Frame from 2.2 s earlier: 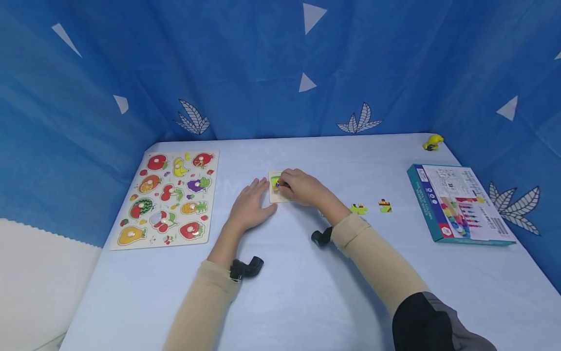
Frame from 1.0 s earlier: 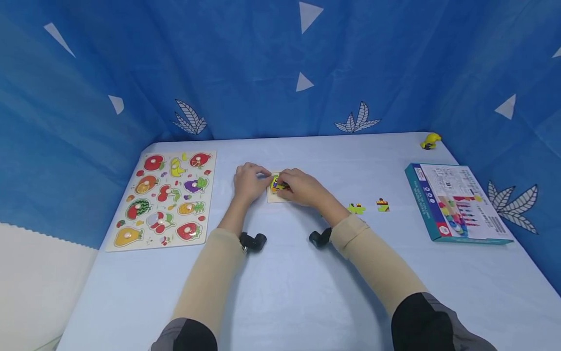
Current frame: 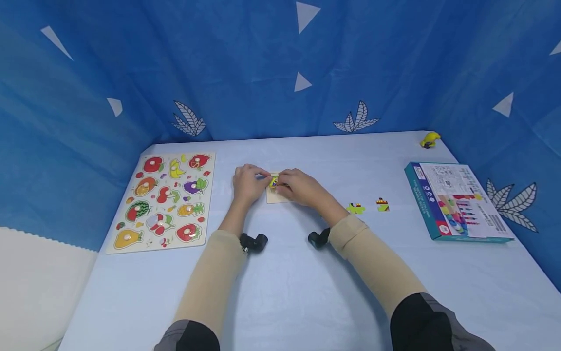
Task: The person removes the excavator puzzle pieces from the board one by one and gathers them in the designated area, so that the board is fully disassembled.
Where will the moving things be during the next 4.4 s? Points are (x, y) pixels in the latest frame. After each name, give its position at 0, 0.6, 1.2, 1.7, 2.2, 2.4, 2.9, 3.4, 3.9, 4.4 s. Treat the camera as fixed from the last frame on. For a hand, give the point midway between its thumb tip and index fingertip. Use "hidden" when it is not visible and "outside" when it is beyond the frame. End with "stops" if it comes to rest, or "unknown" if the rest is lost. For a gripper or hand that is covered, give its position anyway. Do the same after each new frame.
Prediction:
orange and yellow puzzle piece: (275, 185) (274, 185) (274, 185) (275, 187) (275, 188) (276, 188) (278, 189) (278, 190) (278, 190) (312, 186)
left hand: (269, 177) (269, 177) (270, 177) (269, 176) (269, 177) (268, 175) (267, 186) (270, 191) stops
right hand: (276, 189) (276, 187) (276, 188) (275, 189) (276, 194) (275, 194) (275, 194) (275, 193) (280, 191) (314, 186)

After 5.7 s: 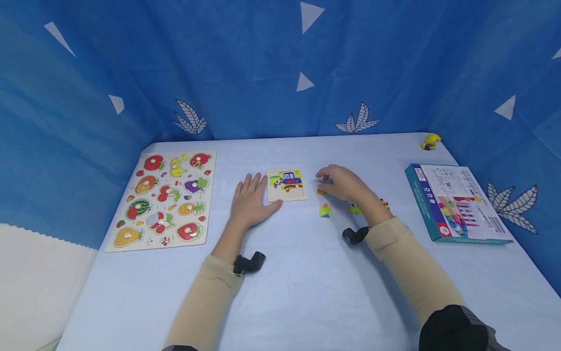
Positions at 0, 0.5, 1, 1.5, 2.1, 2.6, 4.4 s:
green corner puzzle piece: (275, 180) (275, 180) (276, 180) (276, 180) (275, 180) (280, 178) (322, 171)
right hand: (316, 183) (282, 179) (275, 180) (274, 181) (273, 181) (278, 179) (322, 172)

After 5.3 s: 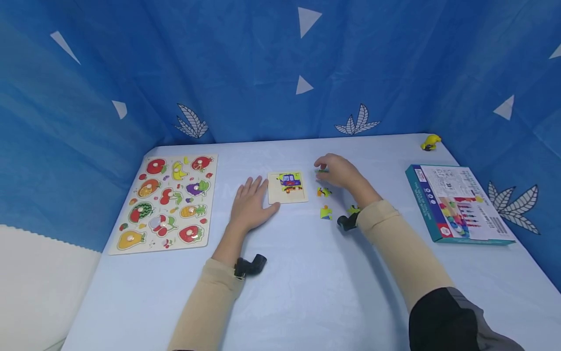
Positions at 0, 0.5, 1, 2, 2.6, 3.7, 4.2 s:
purple and red puzzle piece: (290, 187) (289, 184) (289, 184) (288, 183) (295, 178) (347, 183) (352, 187)
right hand: (315, 173) (285, 185) (283, 187) (283, 186) (287, 179) (345, 187) (348, 191)

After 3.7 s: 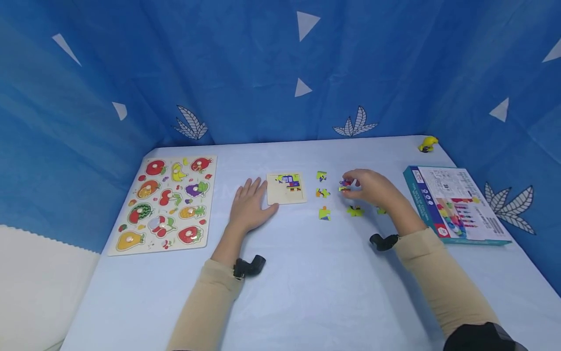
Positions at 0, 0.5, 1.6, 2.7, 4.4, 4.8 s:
right hand: (343, 188) (347, 192) (342, 190) (332, 181) (279, 179) (281, 182)

